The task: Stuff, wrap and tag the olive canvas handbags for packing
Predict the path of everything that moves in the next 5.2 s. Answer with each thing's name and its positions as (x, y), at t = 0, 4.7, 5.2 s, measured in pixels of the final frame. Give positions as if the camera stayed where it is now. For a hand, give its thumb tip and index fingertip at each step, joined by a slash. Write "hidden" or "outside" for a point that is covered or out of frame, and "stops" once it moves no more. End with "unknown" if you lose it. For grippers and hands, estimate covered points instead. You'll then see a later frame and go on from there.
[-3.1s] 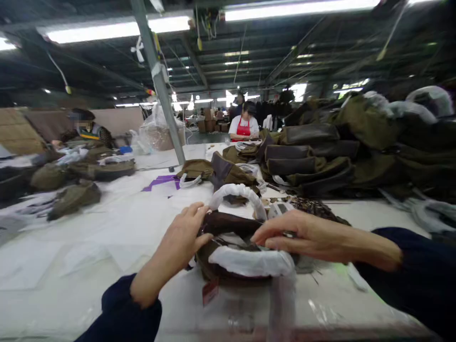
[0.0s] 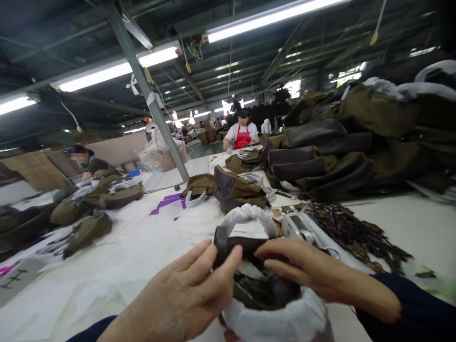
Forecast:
olive canvas handbag with white-wrapped handles: (260, 285) (244, 276) (244, 276)
left hand: (214, 283)/(227, 273) outside unknown

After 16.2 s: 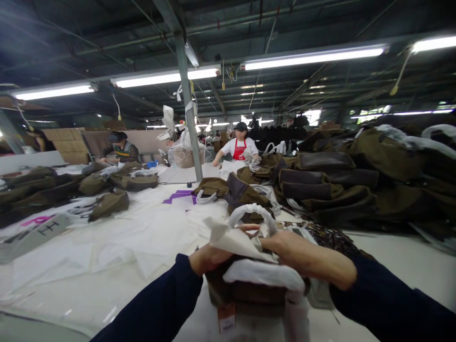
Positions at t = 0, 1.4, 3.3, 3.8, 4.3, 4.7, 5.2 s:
olive canvas handbag with white-wrapped handles: (253, 280) (264, 271) (249, 268) (256, 273) (265, 279) (272, 285) (279, 284)
large grey stuffing paper sheet: (234, 239) (291, 275) hidden hidden hidden hidden hidden
left hand: (254, 250)/(260, 232) (283, 284)/(301, 276) (214, 237)/(218, 231) (213, 241)/(218, 237) unknown
right hand: (274, 255)/(260, 254) (307, 261)/(310, 267) (239, 268)/(226, 267) (303, 267)/(291, 258) unknown

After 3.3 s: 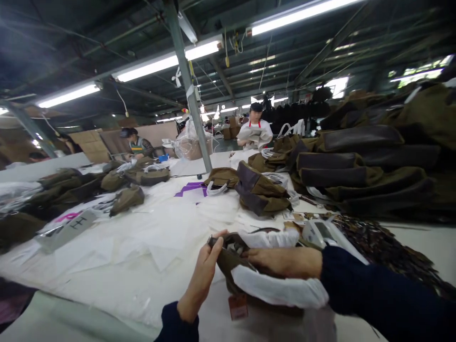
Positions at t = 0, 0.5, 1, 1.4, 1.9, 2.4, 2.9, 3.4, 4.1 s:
olive canvas handbag with white-wrapped handles: (264, 276) (272, 283) (283, 293) (293, 303) (302, 301) (286, 291) (301, 315) (303, 319) (290, 300)
right hand: (251, 275)/(237, 273) (335, 281)/(318, 267) unknown

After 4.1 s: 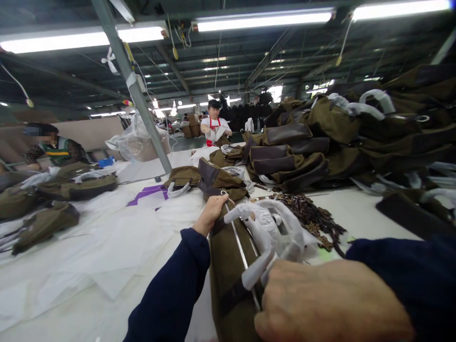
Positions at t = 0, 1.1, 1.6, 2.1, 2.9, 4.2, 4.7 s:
olive canvas handbag with white-wrapped handles: (244, 271) (237, 273) (250, 268) (250, 264) (216, 258) (220, 249) (218, 251)
right hand: (286, 339)/(293, 340) (249, 241)/(242, 227) (238, 237)/(229, 233) (263, 203)/(253, 206) (242, 231)/(246, 218) (238, 203)/(246, 216) (231, 204)/(223, 203)

